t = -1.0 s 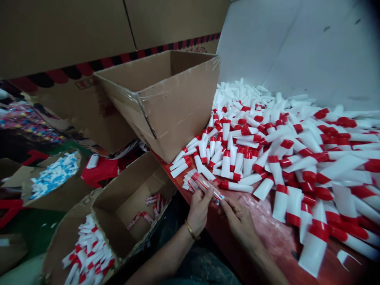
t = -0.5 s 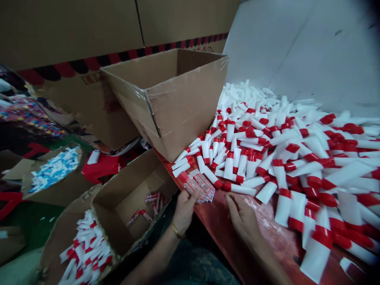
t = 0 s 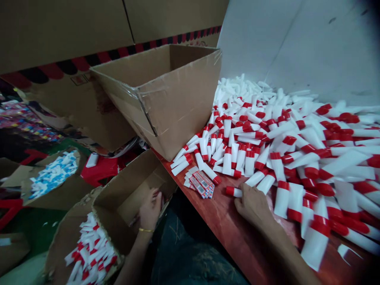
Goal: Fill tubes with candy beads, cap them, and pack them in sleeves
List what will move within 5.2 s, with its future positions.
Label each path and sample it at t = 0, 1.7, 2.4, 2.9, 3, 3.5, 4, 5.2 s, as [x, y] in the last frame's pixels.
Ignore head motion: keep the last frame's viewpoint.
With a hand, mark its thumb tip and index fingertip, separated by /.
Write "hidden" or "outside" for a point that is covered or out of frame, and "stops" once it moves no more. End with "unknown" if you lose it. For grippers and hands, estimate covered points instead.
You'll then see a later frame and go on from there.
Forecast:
white tube with red cap: [239, 192] hidden [226, 195] [220, 184] [218, 186] [202, 187] hidden hidden
white tube with red cap: [211, 173] [211, 173] [211, 173] [211, 173] [211, 173] [211, 173] [215, 175] [229, 193]
printed plastic sleeve: [204, 184] [208, 182] [210, 181] [215, 180] [216, 184] [202, 187] hidden hidden
printed plastic sleeve: hidden hidden hidden hidden hidden hidden [203, 183] [214, 179]
left hand: [161, 195]/[160, 191] [212, 177]/[213, 181] [224, 188]/[223, 186] [226, 191]/[225, 189] [223, 188]/[222, 182] [202, 184]/[205, 184] [166, 192]/[163, 187] [211, 178]/[217, 186]

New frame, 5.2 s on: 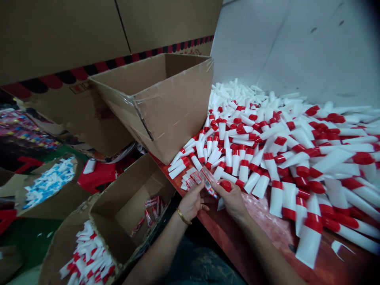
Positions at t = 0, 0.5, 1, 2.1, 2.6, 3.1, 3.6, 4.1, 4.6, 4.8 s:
white tube with red cap: [224, 194] [230, 195] [240, 194] [226, 201] [219, 192] [211, 187] [188, 190] hidden hidden hidden
white tube with red cap: [230, 178] [230, 178] [230, 178] [230, 178] [230, 178] [230, 178] [230, 178] [231, 180] [233, 182] [223, 183]
printed plastic sleeve: [209, 180] [215, 181] [224, 181] [208, 182] [202, 179] [211, 187] [189, 190] hidden hidden hidden
printed plastic sleeve: hidden [193, 171] [197, 177] [197, 177] [197, 177] [197, 177] [197, 177] [197, 177] [196, 172] [202, 172]
left hand: [206, 180]/[213, 188] [199, 175]/[198, 177] [217, 182]/[221, 194] [219, 189]/[218, 192] [214, 184]/[214, 187] [216, 188]/[216, 186] [195, 193]/[192, 189] [163, 196]/[162, 196] [195, 169]/[193, 174] [200, 169]/[198, 176]
right hand: [213, 182]/[216, 188] [218, 182]/[221, 185] [229, 181]/[231, 183] [218, 202]/[222, 185] [230, 204]/[224, 203] [219, 205]/[218, 215] [208, 204]/[203, 205] [216, 172]/[225, 173] [225, 180]/[224, 179] [215, 179]/[215, 180]

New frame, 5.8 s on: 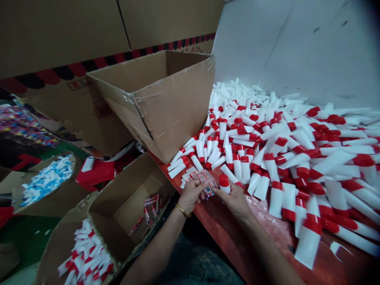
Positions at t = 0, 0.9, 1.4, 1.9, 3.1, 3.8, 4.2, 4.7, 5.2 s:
white tube with red cap: [225, 188] [222, 205] [223, 200] [215, 191] hidden hidden hidden hidden hidden
white tube with red cap: [230, 175] [230, 175] [230, 175] [230, 175] [231, 176] [234, 196] [223, 187] [231, 194] [230, 201]
printed plastic sleeve: hidden hidden hidden hidden [202, 184] [202, 184] [208, 174] [206, 183] [208, 184]
left hand: [211, 180]/[207, 189] [204, 178]/[204, 182] [214, 185]/[215, 185] [212, 182]/[213, 184] unknown
right hand: [213, 188]/[219, 191] [220, 210]/[216, 199] [219, 202]/[221, 189] [227, 201]/[222, 198] [239, 181]/[227, 181] [225, 192]/[226, 193] [210, 180]/[215, 184] [216, 185]/[221, 192] [223, 202]/[222, 196]

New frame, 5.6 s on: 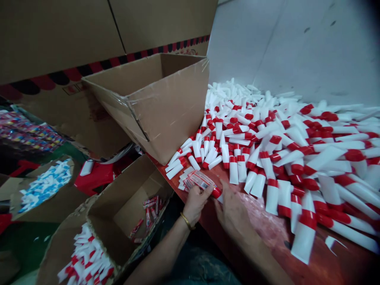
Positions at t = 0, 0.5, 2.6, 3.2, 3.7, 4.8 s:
white tube with red cap: [304, 237] [304, 237] [305, 231] [228, 198] [223, 195] [221, 200]
printed plastic sleeve: hidden hidden [197, 181] [202, 181] stops
left hand: [215, 185]/[213, 192] [214, 186]/[214, 185] [183, 185]/[183, 184] [203, 183]/[204, 181] [206, 183]/[208, 188] [216, 189]/[212, 187]
right hand: [218, 197]/[220, 179] [223, 203]/[222, 203] [287, 220]/[298, 225] [217, 187]/[219, 185] [212, 185]/[218, 186] [217, 201]/[221, 181]

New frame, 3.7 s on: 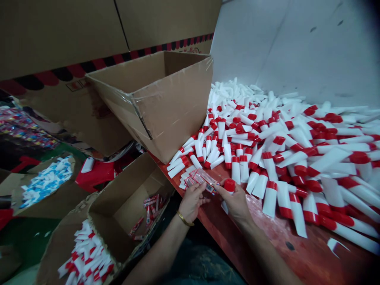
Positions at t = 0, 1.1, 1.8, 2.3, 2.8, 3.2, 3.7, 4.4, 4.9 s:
white tube with red cap: [227, 195] [225, 200] [220, 198] [211, 186] [212, 187] [210, 188] [159, 190] hidden hidden
white tube with red cap: [284, 199] [284, 199] [284, 199] [284, 199] [284, 199] [284, 199] [284, 199] [276, 205] [277, 209]
printed plastic sleeve: [207, 181] [207, 182] [204, 181] [208, 183] [213, 187] [211, 187] [159, 191] hidden hidden
left hand: [208, 182]/[210, 187] [218, 188]/[214, 187] [212, 182]/[210, 181] [219, 189]/[217, 191] [220, 189]/[218, 189] [218, 192]/[216, 191] [171, 191]/[170, 192] [185, 182]/[186, 180] [202, 180]/[202, 181]
right hand: [215, 184]/[220, 186] [220, 200]/[223, 180] [214, 199]/[218, 181] [221, 199]/[218, 201] [221, 203]/[218, 206] [218, 204]/[217, 209] [257, 204]/[251, 201] [281, 208]/[270, 198] [262, 204]/[267, 203]

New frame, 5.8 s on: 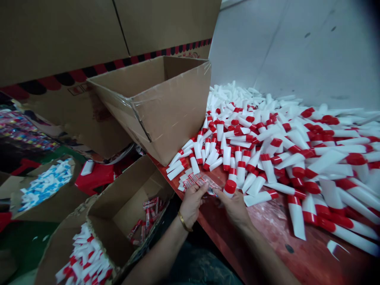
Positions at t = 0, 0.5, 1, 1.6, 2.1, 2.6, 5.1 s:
white tube with red cap: [229, 191] [233, 197] [223, 202] [213, 190] [209, 189] [205, 190] hidden
printed plastic sleeve: [208, 184] [205, 185] [204, 185] [194, 178] [209, 189] [206, 190] hidden
left hand: [211, 182]/[212, 186] [206, 180]/[206, 183] [204, 180]/[205, 182] [207, 180]/[206, 180] [214, 185]/[214, 182] [215, 193]/[215, 191] unknown
right hand: [213, 189]/[218, 195] [230, 195]/[226, 191] [220, 204]/[220, 193] [226, 204]/[223, 197] [219, 203]/[214, 207] [213, 205]/[211, 214] unknown

